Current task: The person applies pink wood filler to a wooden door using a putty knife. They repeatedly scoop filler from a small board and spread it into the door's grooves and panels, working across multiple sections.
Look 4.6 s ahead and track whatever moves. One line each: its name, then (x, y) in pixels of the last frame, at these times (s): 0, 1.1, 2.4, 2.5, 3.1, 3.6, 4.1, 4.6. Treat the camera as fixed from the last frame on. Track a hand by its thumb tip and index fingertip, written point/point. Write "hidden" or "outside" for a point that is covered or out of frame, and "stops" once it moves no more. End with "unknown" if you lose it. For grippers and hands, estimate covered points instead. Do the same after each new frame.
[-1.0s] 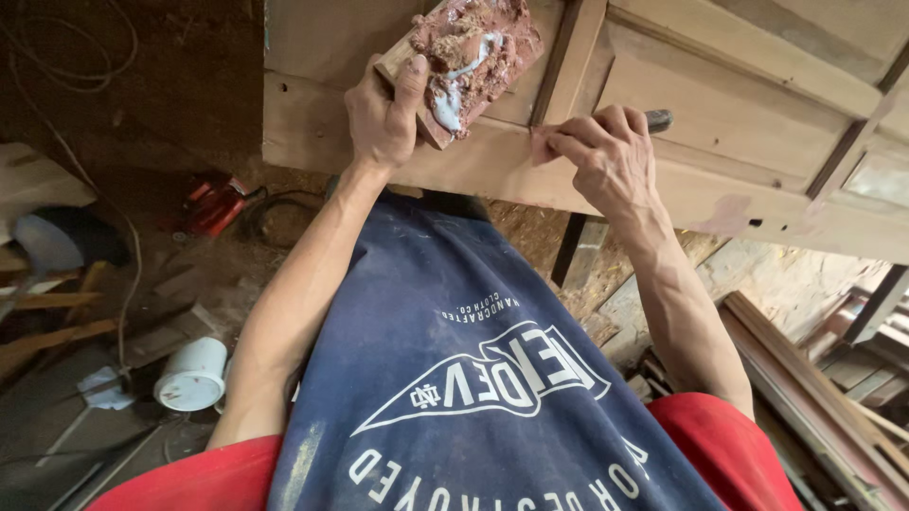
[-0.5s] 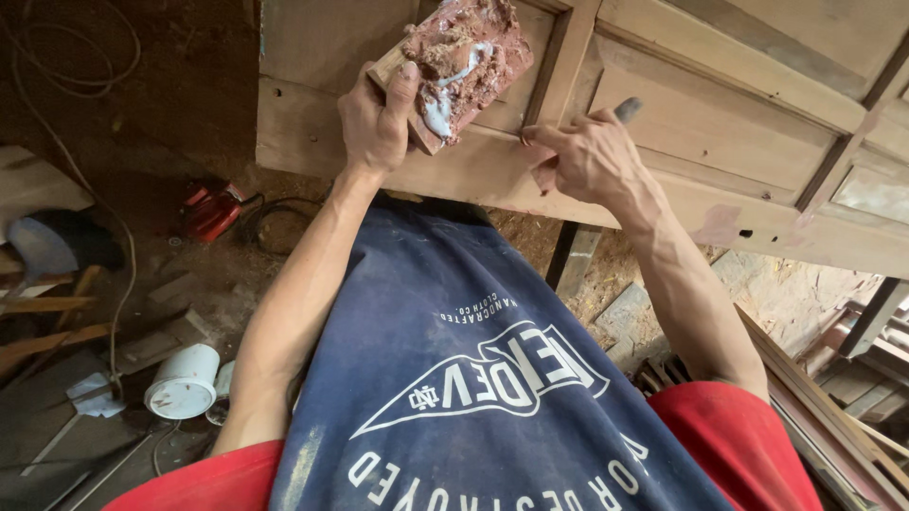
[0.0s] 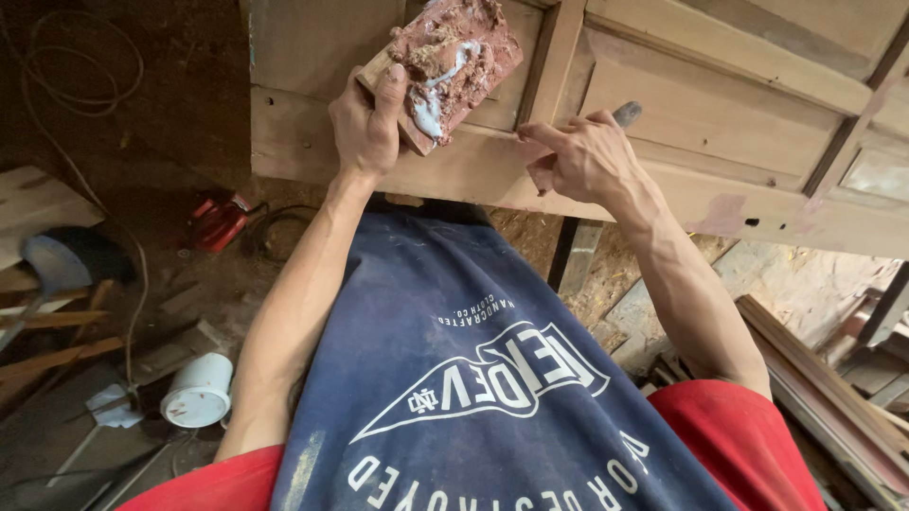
small wooden board with pink filler: (445, 70) (455, 53) (448, 83) (445, 81) (453, 70) (461, 56) (469, 58) (470, 62)
putty knife: (560, 162) (548, 195) (560, 176) (563, 176) (566, 196) (527, 176) stops
left hand: (396, 78)/(397, 85) (402, 60)/(398, 52) (402, 88)/(400, 93) (399, 85)/(398, 91) (406, 77)/(399, 68) (413, 64)/(405, 47) (424, 66)/(409, 48) (428, 67)/(414, 49)
right hand: (542, 164)/(520, 130) (532, 180)/(552, 113) (548, 183)/(520, 142) (555, 185)/(525, 149) (558, 205)/(568, 164) (520, 199)/(532, 166) (526, 193)/(533, 165) (523, 194)/(528, 171)

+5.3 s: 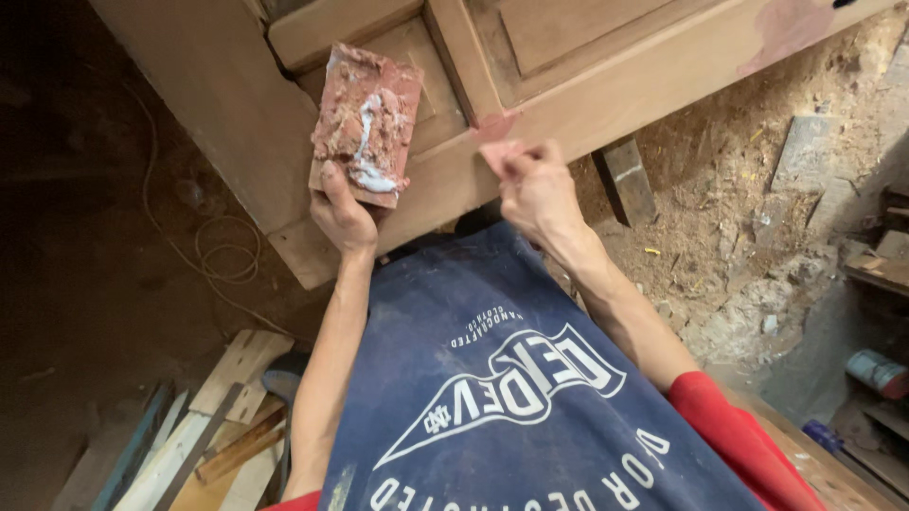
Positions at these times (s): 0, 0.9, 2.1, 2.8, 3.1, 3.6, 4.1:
small wooden board with pink filler: (366, 125) (369, 143) (384, 177) (371, 174) (364, 171) (359, 157) (400, 171)
putty knife: (508, 165) (507, 146) (475, 107) (471, 97) (485, 80) (567, 173) (472, 201)
left hand: (327, 169)/(324, 146) (336, 189)/(342, 168) (350, 221)/(359, 197) (341, 220)/(351, 196) (330, 218)/(340, 192) (328, 208)/(327, 179) (356, 203)/(368, 199)
right hand: (511, 175)/(502, 156) (505, 153)/(504, 136) (473, 116)/(475, 103) (472, 105)/(470, 89) (469, 84)/(487, 67) (574, 180)/(562, 146) (490, 209)/(467, 194)

